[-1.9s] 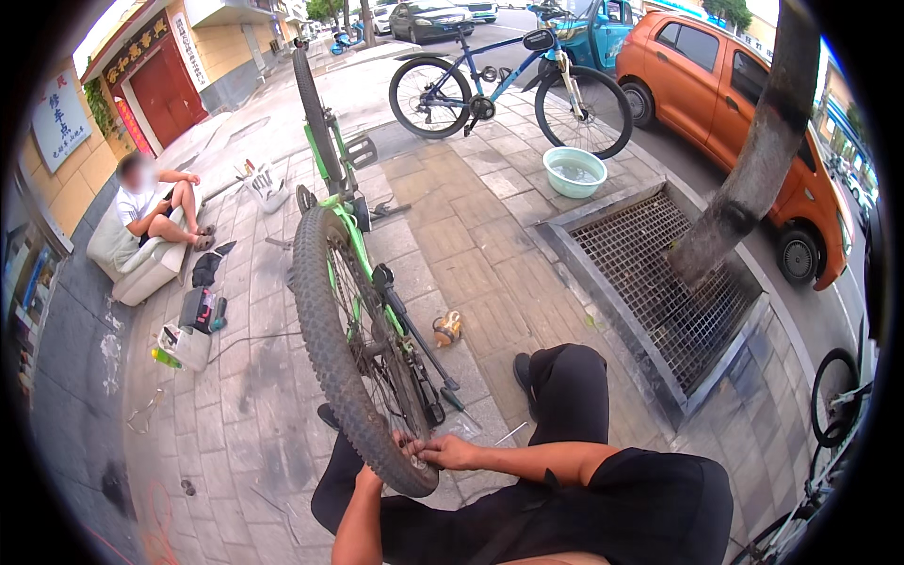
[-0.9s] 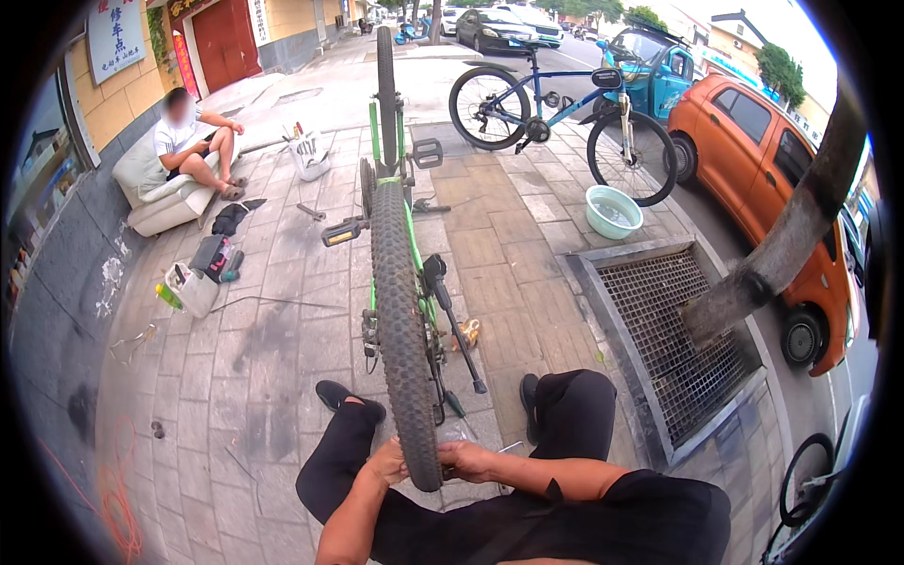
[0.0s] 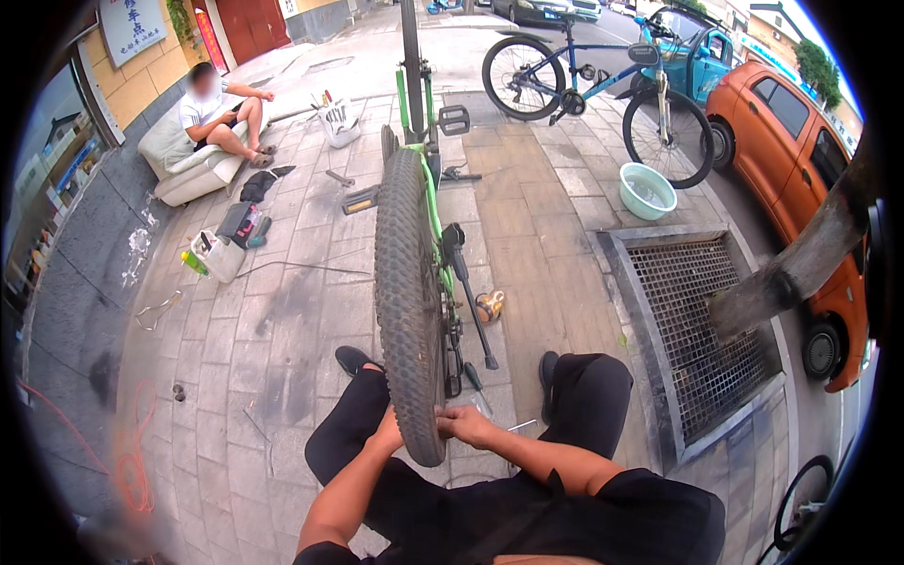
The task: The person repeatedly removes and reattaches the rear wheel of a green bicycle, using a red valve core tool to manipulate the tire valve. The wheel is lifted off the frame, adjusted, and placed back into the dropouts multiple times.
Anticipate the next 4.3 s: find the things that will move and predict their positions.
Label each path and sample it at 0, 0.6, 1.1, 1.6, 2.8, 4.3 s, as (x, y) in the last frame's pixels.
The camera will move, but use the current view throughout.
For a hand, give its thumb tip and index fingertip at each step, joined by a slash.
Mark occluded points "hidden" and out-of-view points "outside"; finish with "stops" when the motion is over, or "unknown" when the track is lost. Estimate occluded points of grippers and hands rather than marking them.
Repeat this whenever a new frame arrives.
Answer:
bicycle rear wheel with knobby tire: (412, 308) (381, 332) (369, 333) (370, 340) (379, 334) (347, 317)
small red ring-shaped tool: hidden (438, 407) (445, 398) (438, 407) (432, 414) (493, 415)
left hand: (435, 410)/(426, 415) (422, 402)/(423, 404) (421, 392)/(425, 394) (422, 393)/(426, 395) (402, 405)/(431, 411) (417, 413)/(416, 404)
right hand: (434, 422)/(433, 425) (431, 416)/(429, 415) (436, 403)/(431, 403) (431, 419)/(429, 427) (431, 426)/(422, 425) (485, 421)/(489, 426)

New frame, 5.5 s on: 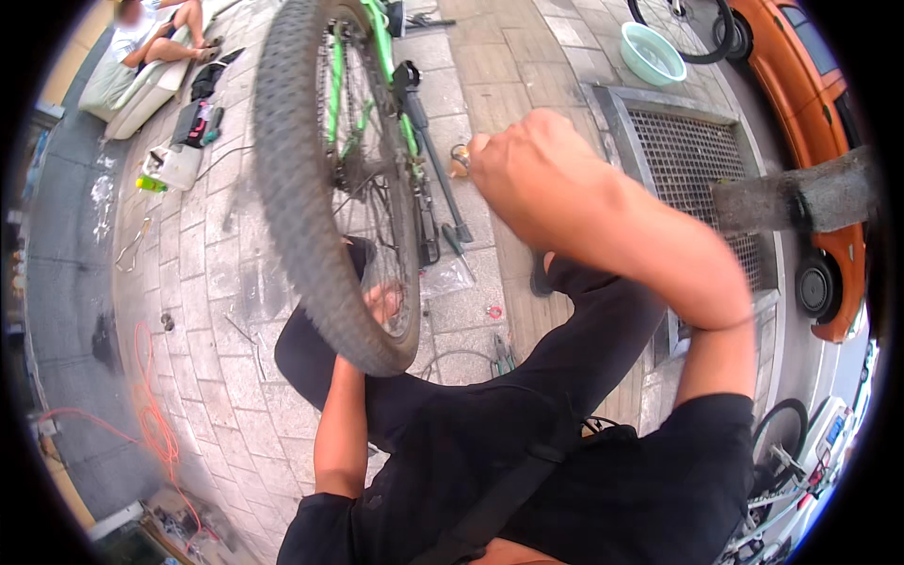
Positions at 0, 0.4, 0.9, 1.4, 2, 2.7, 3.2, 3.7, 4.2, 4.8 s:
bicycle rear wheel with knobby tire: (339, 184) (359, 154) (365, 169) (364, 172) (343, 180) (381, 161) (363, 163) (359, 162) (351, 166) (355, 168)
thin silver metal rod tool: hidden (437, 394) (423, 34) hidden hidden hidden (396, 28) (404, 30) (390, 30) (390, 31)
left hand: (395, 294)/(398, 281) (408, 282)/(413, 271) (402, 279)/(408, 270) (358, 305)/(360, 294) (371, 308)/(380, 300) (407, 316)/(408, 291) (369, 346)/(360, 307) (375, 369)/(366, 319) (377, 382)/(364, 329) (381, 394)/(367, 353)
right hand: (516, 196)/(512, 184) (451, 531)/(428, 531) (436, 37)/(438, 33) (399, 35)/(414, 33) (377, 41)/(386, 38) (410, 31)/(420, 32) (396, 35)/(412, 31) (411, 28)/(421, 28) (395, 34)/(407, 31) (396, 35)/(408, 30)

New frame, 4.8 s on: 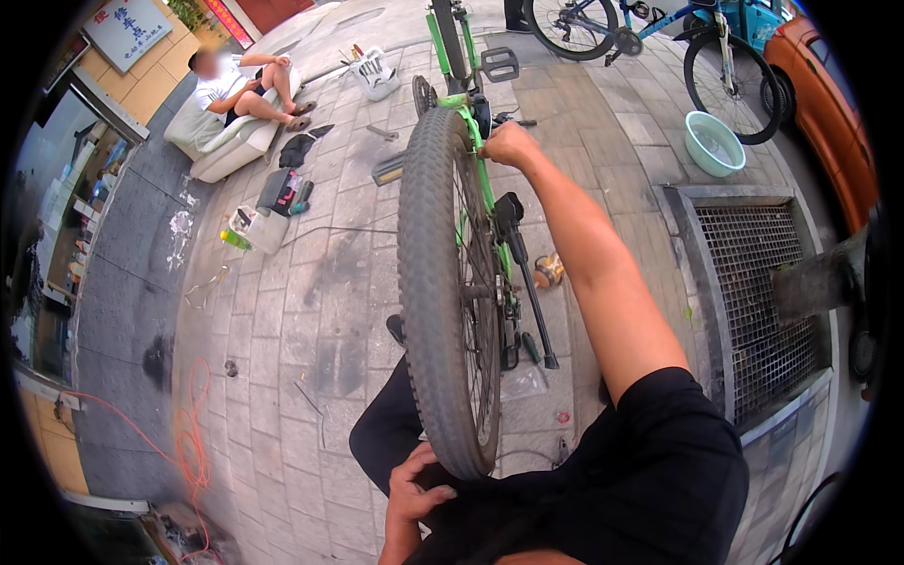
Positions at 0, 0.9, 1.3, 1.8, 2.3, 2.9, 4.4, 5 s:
left hand: (456, 492)/(446, 456) (459, 476)/(454, 458) (446, 480)/(436, 449) (456, 487)/(439, 452) (461, 476)/(442, 448) (444, 467)/(433, 448) (446, 476)/(427, 447) (440, 466)/(427, 440)

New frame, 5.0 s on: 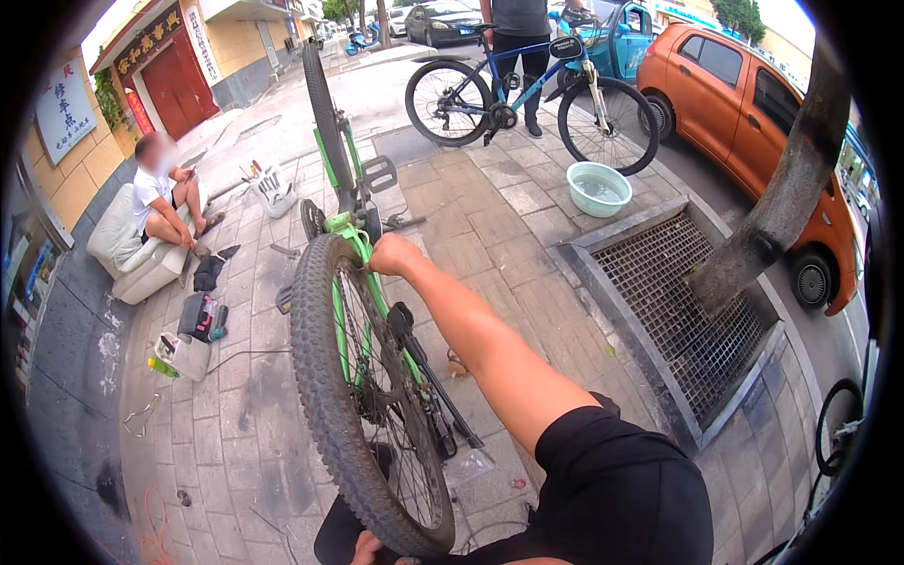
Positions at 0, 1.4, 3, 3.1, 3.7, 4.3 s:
left hand: (407, 554)/(386, 534) (431, 563)/(415, 545) (413, 557)/(393, 537) (419, 561)/(397, 543) (392, 545)/(389, 537) outside/(383, 539)

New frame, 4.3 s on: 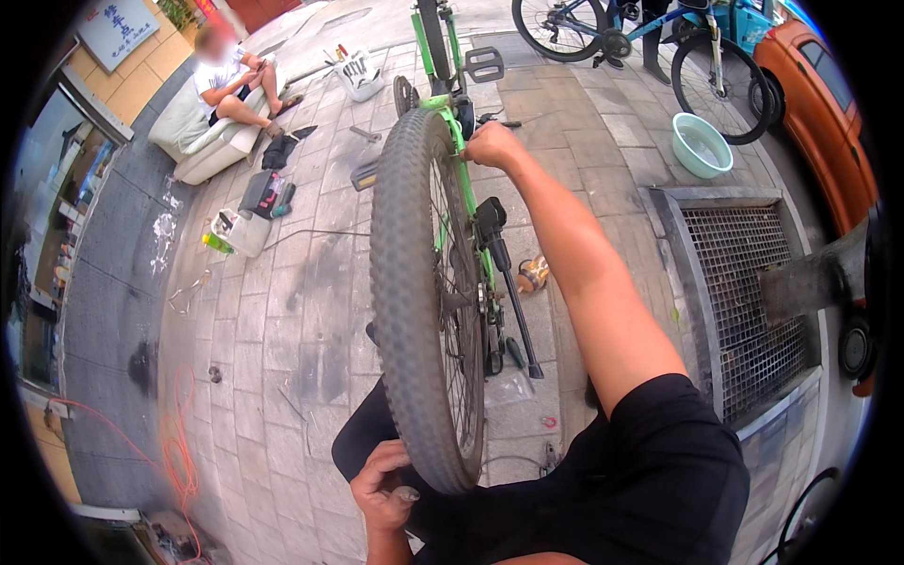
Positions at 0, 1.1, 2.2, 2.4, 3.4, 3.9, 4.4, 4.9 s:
left hand: (417, 495)/(408, 458) (428, 469)/(414, 451) (450, 496)/(429, 463) (456, 495)/(439, 472) (455, 501)/(438, 471) (453, 497)/(428, 464) (453, 493)/(447, 478) (435, 508)/(422, 471)

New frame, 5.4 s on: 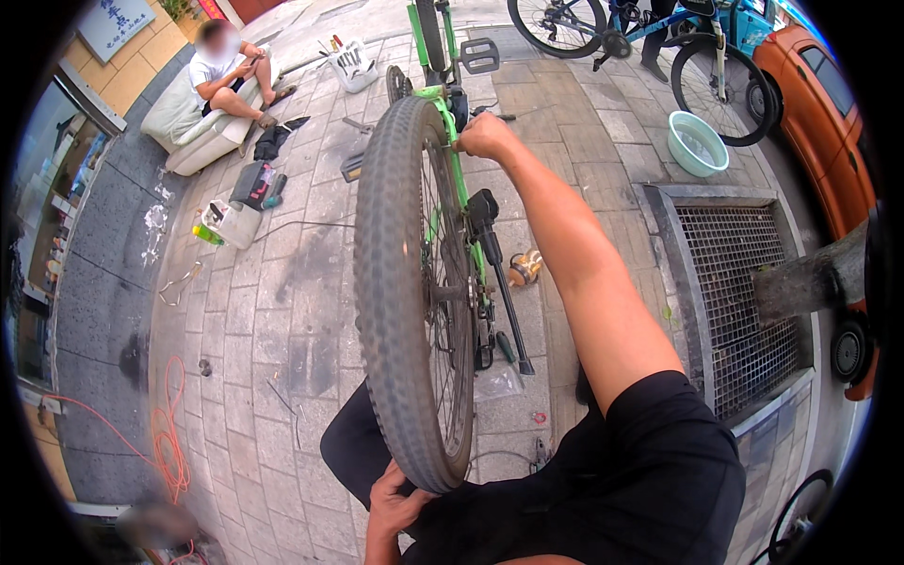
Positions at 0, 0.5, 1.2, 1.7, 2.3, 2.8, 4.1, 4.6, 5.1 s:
left hand: (436, 490)/(428, 474) (439, 482)/(433, 471) (403, 471)/(385, 422) (349, 271)/(354, 268) (352, 203)/(367, 219) (351, 206)/(363, 222) (435, 492)/(420, 474) (409, 462)/(406, 445) (424, 488)/(400, 450)

